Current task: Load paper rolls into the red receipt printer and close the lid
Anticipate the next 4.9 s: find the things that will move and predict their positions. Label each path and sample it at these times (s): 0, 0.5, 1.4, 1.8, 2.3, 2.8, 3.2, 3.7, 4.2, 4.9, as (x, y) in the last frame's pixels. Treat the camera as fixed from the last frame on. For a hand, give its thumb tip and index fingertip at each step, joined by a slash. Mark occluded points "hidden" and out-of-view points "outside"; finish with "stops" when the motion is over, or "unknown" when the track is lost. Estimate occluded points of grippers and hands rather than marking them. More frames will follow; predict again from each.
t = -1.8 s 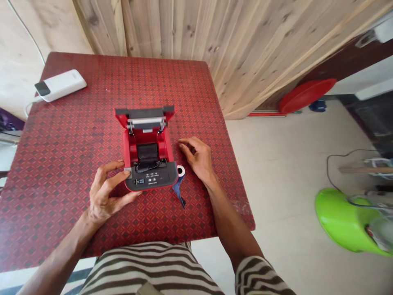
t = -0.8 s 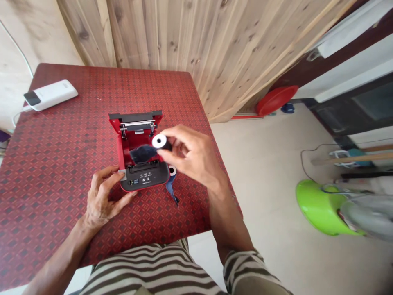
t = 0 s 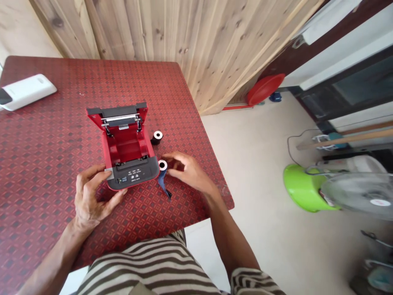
red and black receipt printer: (125, 148) (126, 150) (124, 148) (129, 153) (131, 155) (131, 156) (132, 156) (132, 157) (130, 155) (128, 149)
black paper roll with white ends: (163, 167) (128, 151) (124, 150) (129, 155) hidden hidden hidden hidden (129, 150) (124, 157)
left hand: (123, 185)/(110, 171) (123, 188)/(109, 172) (112, 181)/(92, 150) (125, 157)/(109, 112) (132, 184)/(126, 159) (134, 184)/(127, 160) (121, 188)/(109, 174) (123, 187)/(109, 170) stops
right hand: (167, 167)/(161, 158) (137, 152)/(128, 151) (130, 166)/(124, 171) (139, 167)/(131, 171) (153, 159)/(149, 149) (162, 156)/(153, 156) (160, 163)/(149, 157) (161, 164)/(151, 156) (165, 159)/(153, 153) (125, 142)/(120, 148)

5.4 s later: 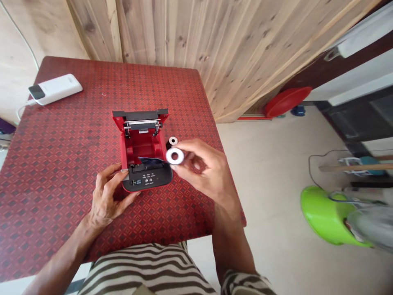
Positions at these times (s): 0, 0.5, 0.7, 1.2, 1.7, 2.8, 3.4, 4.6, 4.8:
black paper roll with white ends: (172, 143) (172, 143) (172, 143) (172, 145) (187, 134) (140, 155) (140, 154) hidden hidden
black paper roll with white ends: (175, 157) (177, 176) (179, 172) stops
left hand: (137, 188)/(126, 170) (140, 188)/(127, 165) (139, 188)/(126, 165) (139, 188)/(126, 164) (144, 193)/(132, 174) (127, 202)/(129, 196) (117, 145)/(102, 117) (140, 188)/(133, 163) (133, 190)/(125, 173)
right hand: (171, 164)/(170, 154) (174, 182)/(174, 172) (181, 172)/(179, 160) (170, 149)/(169, 141) (179, 142)/(180, 131) (145, 148)/(142, 152) (140, 171)/(141, 175) (178, 152)/(171, 145) (179, 159)/(170, 150)

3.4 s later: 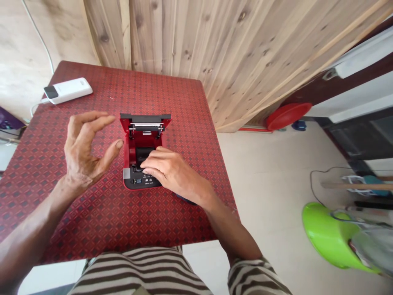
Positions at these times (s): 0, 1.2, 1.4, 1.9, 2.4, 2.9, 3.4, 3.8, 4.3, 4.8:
red and black receipt printer: (145, 152) (148, 158) (148, 159) (148, 158) (149, 158) (146, 151) stops
black paper roll with white ends: (143, 154) hidden hidden hidden (148, 161) (142, 155) (142, 159) (172, 143) (176, 141) (176, 141)
left hand: (123, 143)/(112, 116) (141, 187)/(137, 161) (133, 188)/(128, 170) (133, 187)/(128, 169) (133, 188)/(129, 170) (135, 187)/(128, 170) (135, 187)/(128, 169) (135, 186)/(128, 168) stops
right hand: (142, 169)/(142, 173) (179, 154)/(172, 148) (179, 161)/(171, 152) (176, 169)/(173, 155) (182, 163)/(178, 151) (145, 150)/(141, 152) (144, 142)/(136, 142) (167, 148)/(167, 141) (174, 149)/(178, 138) (171, 168)/(178, 164)

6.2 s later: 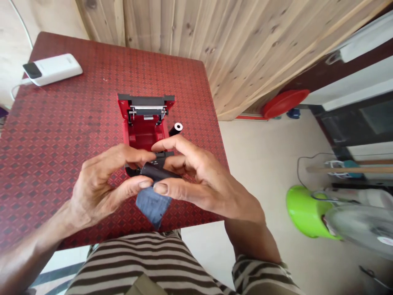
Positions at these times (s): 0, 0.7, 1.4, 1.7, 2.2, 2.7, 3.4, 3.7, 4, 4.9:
red and black receipt printer: (146, 134) (146, 134) (146, 134) (146, 134) (146, 134) (146, 134) (150, 142) stops
black paper roll with white ends: (160, 174) (158, 145) (143, 141) (140, 139) (144, 140) (148, 138) hidden hidden hidden (149, 143)
left hand: (150, 183)/(150, 157) (117, 175)/(129, 163) (124, 182)/(124, 180) (136, 168)/(126, 142) (135, 167)/(141, 160) (132, 156)/(129, 126) (147, 184)/(144, 146) (146, 176)/(143, 148) (141, 179)/(136, 150) (135, 177)/(130, 160)
right hand: (151, 194)/(151, 157) (155, 167)/(143, 138) (148, 140)/(141, 144) (147, 139)/(141, 140) (157, 137)/(139, 140) (155, 161)/(144, 160) (151, 167)/(152, 162) (154, 166)/(151, 164) (165, 167)/(169, 147) (177, 175)/(169, 152)

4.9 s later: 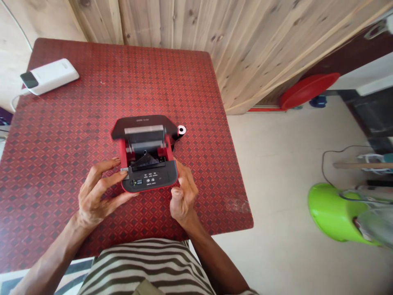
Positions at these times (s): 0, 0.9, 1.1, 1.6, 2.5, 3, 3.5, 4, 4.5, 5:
red and black receipt printer: (147, 156) (144, 148) stops
black paper roll with white ends: (180, 132) (180, 132) (180, 132) (180, 132) (180, 131) (172, 136) (140, 151) (141, 155) (143, 150) (144, 150)
black paper roll with white ends: (146, 153) (139, 149) (138, 148) (187, 172) (179, 180) stops
left hand: (134, 189)/(126, 173) (133, 187)/(124, 171) (134, 186)/(123, 170) (139, 185)/(125, 169) (137, 183)/(126, 169) (139, 186)/(124, 169) (138, 186)/(124, 170) (138, 186)/(125, 169) (136, 186)/(125, 170) (132, 163)/(102, 114)
right hand: (177, 190)/(168, 162) (139, 146)/(139, 149) (142, 147)/(141, 149) (183, 179)/(182, 170) (176, 138)/(177, 125) (167, 152)/(166, 132) (143, 145)/(140, 149) (140, 154)/(137, 157) (145, 162)/(141, 164) (150, 169)/(140, 172)

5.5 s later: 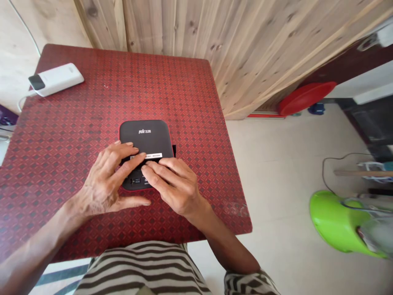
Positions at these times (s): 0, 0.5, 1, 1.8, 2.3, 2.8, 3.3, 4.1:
red and black receipt printer: (146, 153) (146, 154) (147, 153) (147, 154) (145, 147) (144, 147) stops
black paper roll with white ends: hidden hidden hidden hidden (144, 150) (140, 152) (190, 121) (177, 131)
left hand: (147, 200)/(145, 156) (146, 187)/(147, 160) (134, 188)/(117, 169) (132, 186)/(122, 172) (133, 186)/(122, 173) (132, 185)/(123, 169) (132, 184)/(125, 167) (135, 185)/(126, 165)
right hand: (150, 177)/(140, 173) (155, 174)/(144, 169) (175, 147)/(172, 147) (177, 147)/(172, 148) (182, 144)/(178, 143) (135, 144)/(134, 151) (183, 129)/(188, 123) (171, 187)/(177, 173)

